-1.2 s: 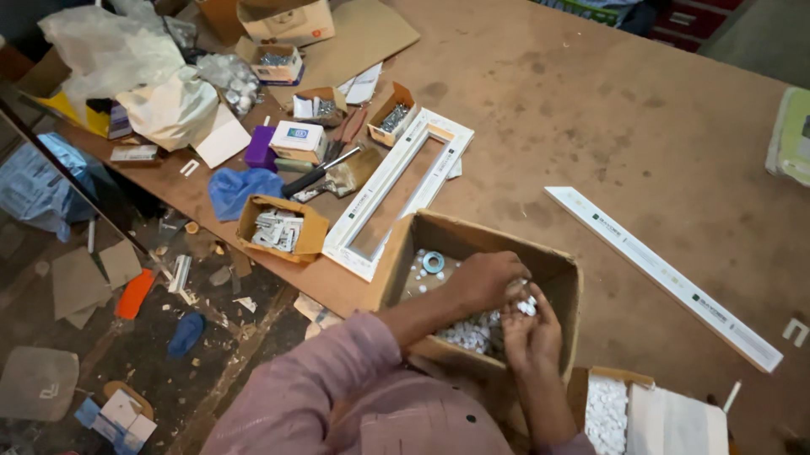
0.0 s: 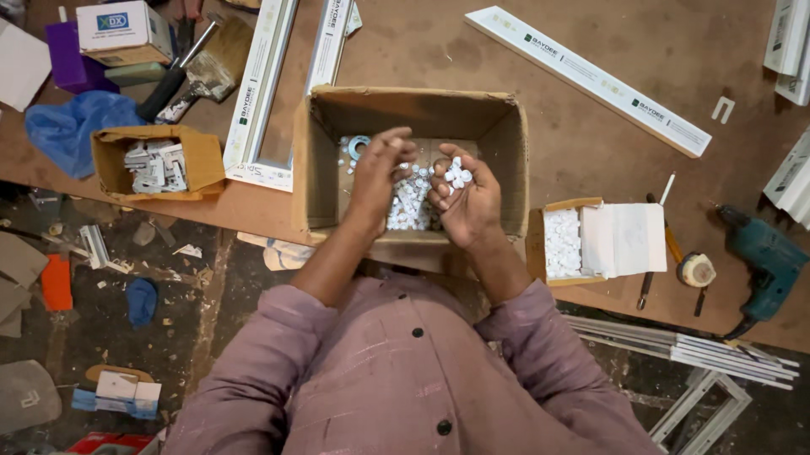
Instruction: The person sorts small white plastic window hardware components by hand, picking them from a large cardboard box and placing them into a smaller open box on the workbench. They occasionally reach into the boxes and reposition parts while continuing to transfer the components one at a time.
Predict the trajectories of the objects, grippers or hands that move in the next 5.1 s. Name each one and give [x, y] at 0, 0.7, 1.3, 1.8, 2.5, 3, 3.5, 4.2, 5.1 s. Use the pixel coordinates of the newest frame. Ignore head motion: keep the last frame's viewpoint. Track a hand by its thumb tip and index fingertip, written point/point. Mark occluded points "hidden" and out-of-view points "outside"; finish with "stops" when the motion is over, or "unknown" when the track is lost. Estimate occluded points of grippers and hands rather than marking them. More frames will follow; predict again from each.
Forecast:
handful of small white plastic caps: [457, 174] [456, 177] [451, 181] [458, 179] [446, 187] [446, 178] [439, 184] [451, 183] [453, 192]
left hand: [397, 145]/[407, 133] [449, 179]/[447, 165] [440, 169]/[442, 158] [363, 156]/[365, 153] [385, 148]/[417, 149] [384, 147]/[414, 149] [413, 148]/[434, 158] [410, 152]/[428, 159] [412, 147]/[424, 151]
right hand: [468, 155]/[446, 147] [466, 150]/[443, 153] [460, 151]/[439, 154] [462, 149]/[453, 149] [449, 160]/[440, 165] [451, 159]/[443, 159] [442, 163]/[423, 166] [456, 161]/[433, 165] [455, 163]/[450, 156]

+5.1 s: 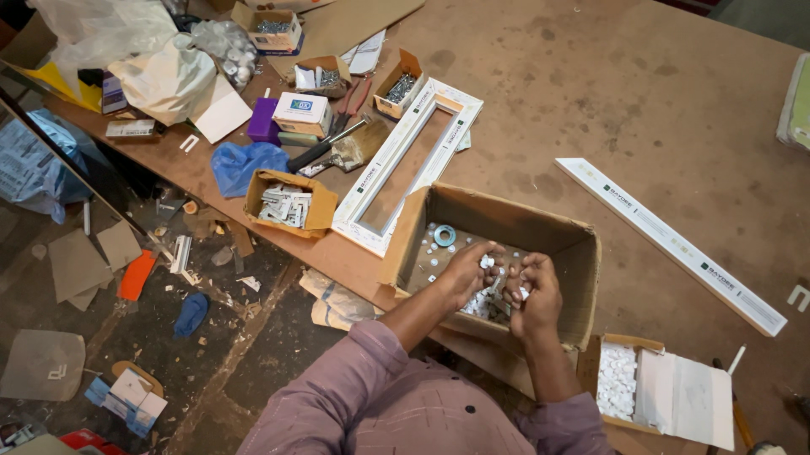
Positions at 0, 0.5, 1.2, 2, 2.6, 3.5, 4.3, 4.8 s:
handful of small white plastic caps: [523, 291] [504, 274] [520, 279] [489, 274] [487, 268] hidden hidden hidden
left hand: [491, 245]/[500, 251] [497, 244]/[503, 258] [487, 241]/[496, 252] [490, 245]/[504, 261] [488, 243]/[500, 258] [476, 267]/[477, 257] [493, 271]/[498, 271] [495, 274]/[495, 267]
right hand: [530, 266]/[527, 259] [513, 256]/[505, 265] [520, 282]/[532, 269] [511, 264]/[507, 246] [536, 267]/[525, 236] [633, 373]/[639, 375] [629, 410]/[633, 399] [576, 431]/[584, 426]

